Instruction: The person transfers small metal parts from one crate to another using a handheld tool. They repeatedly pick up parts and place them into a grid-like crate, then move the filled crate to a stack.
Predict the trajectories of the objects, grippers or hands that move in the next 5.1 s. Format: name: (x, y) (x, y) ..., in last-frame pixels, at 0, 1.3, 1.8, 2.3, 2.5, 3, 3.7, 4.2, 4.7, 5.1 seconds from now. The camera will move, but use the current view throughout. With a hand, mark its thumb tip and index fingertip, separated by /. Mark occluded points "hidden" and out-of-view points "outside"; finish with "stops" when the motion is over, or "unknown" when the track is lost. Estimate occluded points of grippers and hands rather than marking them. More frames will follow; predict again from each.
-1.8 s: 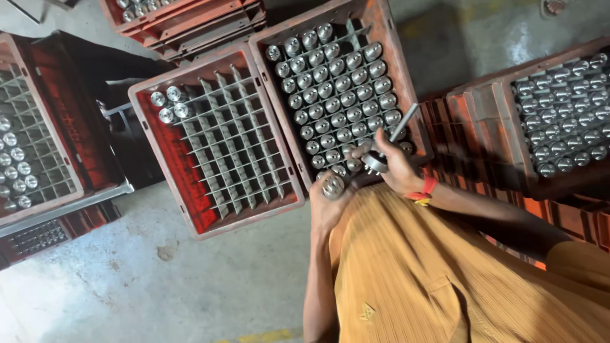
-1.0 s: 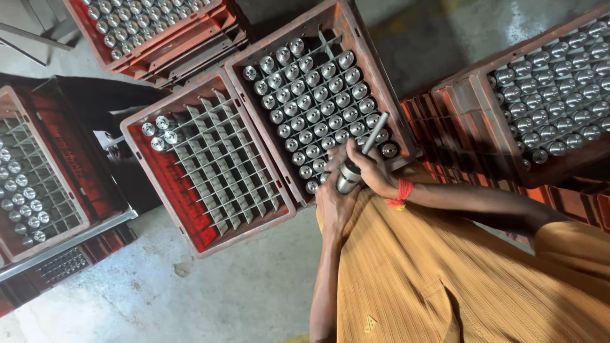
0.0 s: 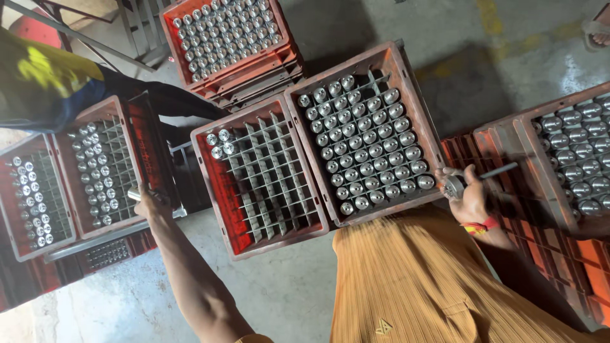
metal gauge tool with rod handle: (471, 180) (461, 181) (465, 194) (449, 192) (414, 179) (411, 183) (501, 158) (478, 185) (446, 196) (422, 190)
shiny cylindrical metal part: (230, 148) (230, 148) (226, 149) (235, 182) (328, 185) (393, 208) (372, 87) stops
shiny cylindrical metal part: (217, 152) (217, 152) (217, 152) (217, 152) (217, 152) (217, 152) (217, 152) (217, 152) (215, 158) (282, 193)
left hand: (132, 169)/(146, 177) (143, 171)/(127, 183) (235, 136)/(216, 133) (250, 176)/(236, 171) (347, 178)/(342, 179) (417, 211)/(404, 190) (383, 87)/(374, 64) (245, 155)/(225, 145) (224, 143)/(207, 143) (302, 185)/(302, 188)
right hand: (473, 160)/(445, 168) (459, 162)/(435, 172) (466, 177)/(441, 187) (445, 174)/(430, 176) (408, 163)/(392, 183) (403, 168)/(387, 183) (502, 141)/(474, 153) (478, 166)/(453, 180) (444, 179)/(424, 194) (414, 174)/(400, 189)

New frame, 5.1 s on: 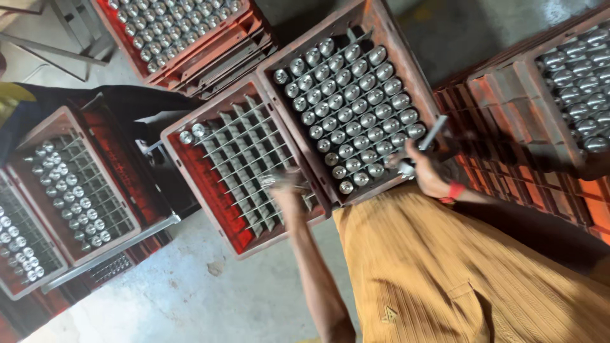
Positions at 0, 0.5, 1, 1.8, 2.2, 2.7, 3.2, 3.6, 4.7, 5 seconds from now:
metal gauge tool with rod handle: (419, 152) (412, 151) (541, 75) (522, 136) (497, 160) (428, 158) (427, 155) (510, 106) (456, 173) (445, 163)
shiny cylindrical metal part: (274, 181) (391, 179) (348, 101) (368, 43) stops
shiny cylindrical metal part: (198, 130) (198, 130) (198, 130) (198, 130) (197, 131) (324, 183) (405, 188) (333, 99) (344, 40) (344, 40)
shiny cylindrical metal part: (186, 137) (186, 137) (186, 137) (186, 137) (186, 137) (186, 137) (186, 137) (186, 137) (184, 145) (201, 190)
left hand: (294, 170)/(294, 172) (409, 184)/(395, 157) (368, 94)/(339, 89) (233, 129)/(198, 129) (209, 116)/(181, 121) (345, 175)/(336, 183) (422, 189)/(407, 174) (352, 101)/(330, 92) (193, 128)/(180, 134) (219, 183)/(205, 174)
right hand: (409, 137)/(396, 155) (399, 139)/(379, 152) (544, 52)/(510, 73) (524, 115)/(495, 129) (499, 143)/(471, 158) (420, 146)/(403, 166) (410, 151)/(404, 179) (512, 88)/(483, 108) (456, 156)/(430, 176) (440, 147)/(419, 168)

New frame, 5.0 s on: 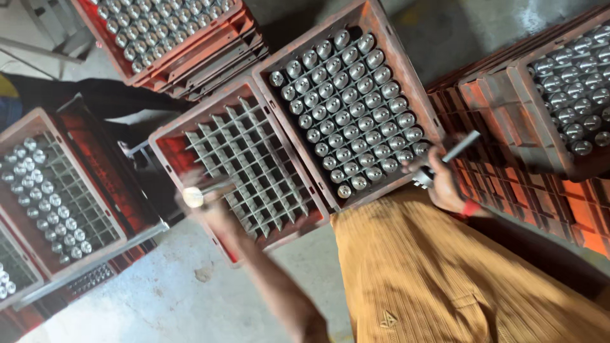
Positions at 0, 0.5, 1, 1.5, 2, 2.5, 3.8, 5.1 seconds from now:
metal gauge tool with rod handle: (441, 163) (409, 154) (488, 107) (501, 129) (439, 196) (390, 190) (485, 194) outside
shiny cylindrical metal part: (195, 196) (392, 183) (369, 119) (368, 26) (368, 26) (368, 26) hidden hidden
red crate full of metal parts: (349, 105) (349, 105) (349, 105) (349, 105) (349, 105) (351, 109) (399, 198) outside
left hand: (215, 188)/(199, 179) (415, 187)/(396, 168) (377, 119)/(361, 101) (365, 80)/(336, 72) (441, 196)/(390, 192) (362, 214)/(335, 214) (326, 208)/(318, 209) (586, 121)/(552, 112)
right hand: (437, 148)/(416, 169) (401, 141)/(380, 159) (489, 89)/(459, 108) (498, 113)/(475, 129) (410, 187)/(409, 192) (370, 183)/(371, 192) (484, 189)/(491, 185) outside

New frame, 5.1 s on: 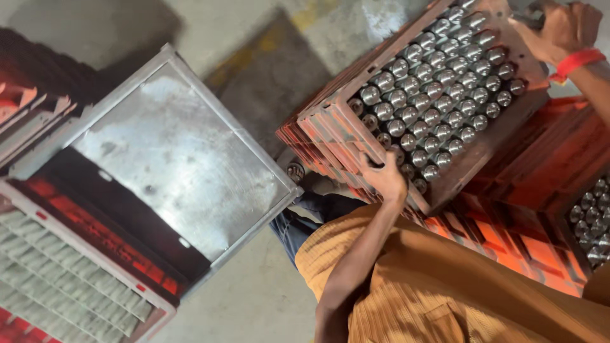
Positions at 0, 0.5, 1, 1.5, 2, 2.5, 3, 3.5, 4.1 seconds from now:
metal gauge tool with rod handle: (529, 19) (446, 187) (249, 258) (172, 222) (261, 160) (264, 142) (179, 221) outside outside
red crate with grid dividers: (71, 276) (71, 276) (71, 276) (60, 274) (163, 195) (173, 179) (135, 225) (160, 308) hidden
left hand: (389, 150)/(367, 142) (257, 235)/(230, 214) outside outside (173, 272)/(158, 267) (169, 274)/(157, 264) (276, 335)/(289, 341) outside outside
right hand: (493, 27)/outside (405, 164)/(401, 158) (251, 264)/(255, 258) (166, 244)/(181, 223) (250, 169)/(267, 163) (251, 146)/(265, 133) (171, 236)/(179, 234) outside outside

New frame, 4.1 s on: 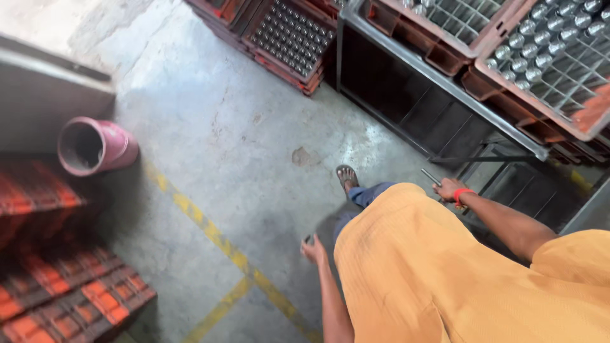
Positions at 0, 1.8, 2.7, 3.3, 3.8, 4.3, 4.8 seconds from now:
metal gauge tool with rod handle: (436, 181) hidden (301, 164) (297, 196) (340, 250) (387, 323) (461, 319)
red crate full of metal parts: hidden hidden (299, 118) (230, 140) (309, 174) (405, 238) (500, 253)
left hand: (312, 223)/(301, 227) (226, 136)/(225, 133) (296, 79)/(289, 82) (176, 99)/(175, 105) (292, 103)/(293, 104) (451, 172)/(448, 161) (563, 196)/(536, 175)

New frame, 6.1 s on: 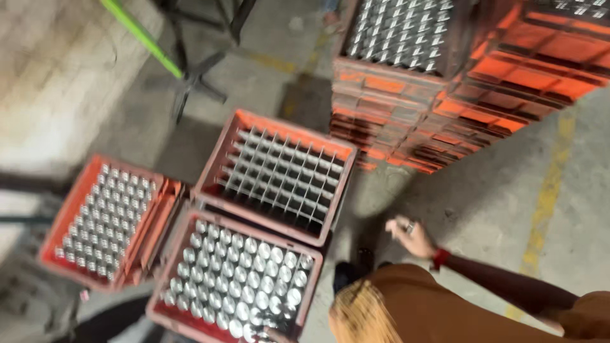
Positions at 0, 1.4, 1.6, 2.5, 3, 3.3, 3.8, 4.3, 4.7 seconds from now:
metal gauge tool with rod handle: (406, 227) (281, 121) (283, 124) (330, 149) (338, 210) (337, 206) (319, 191) (335, 161) (332, 155)
red crate with grid dividers: (276, 176) (264, 172) (266, 174) (272, 180) stops
red crate full of metal parts: (238, 281) (227, 284) stops
shiny cylindrical metal part: hidden (310, 265) (310, 265) (314, 265) (319, 261) (307, 286) (339, 223) (359, 193) (361, 190)
left hand: (263, 308)/(234, 325) (286, 294)/(276, 325) (277, 301)/(274, 331) (318, 277)/(310, 265) (325, 266)/(315, 257) (311, 267)/(302, 268) (342, 214)/(333, 221) (364, 178)/(355, 185) (367, 175)/(352, 184)
right hand: (389, 226)/(385, 226) (283, 141)/(246, 114) (283, 139)/(248, 115) (317, 147)/(320, 162) (326, 218)/(330, 229) (324, 215)/(324, 223) (305, 194)/(302, 208) (332, 166)/(324, 184) (318, 148)/(328, 159)

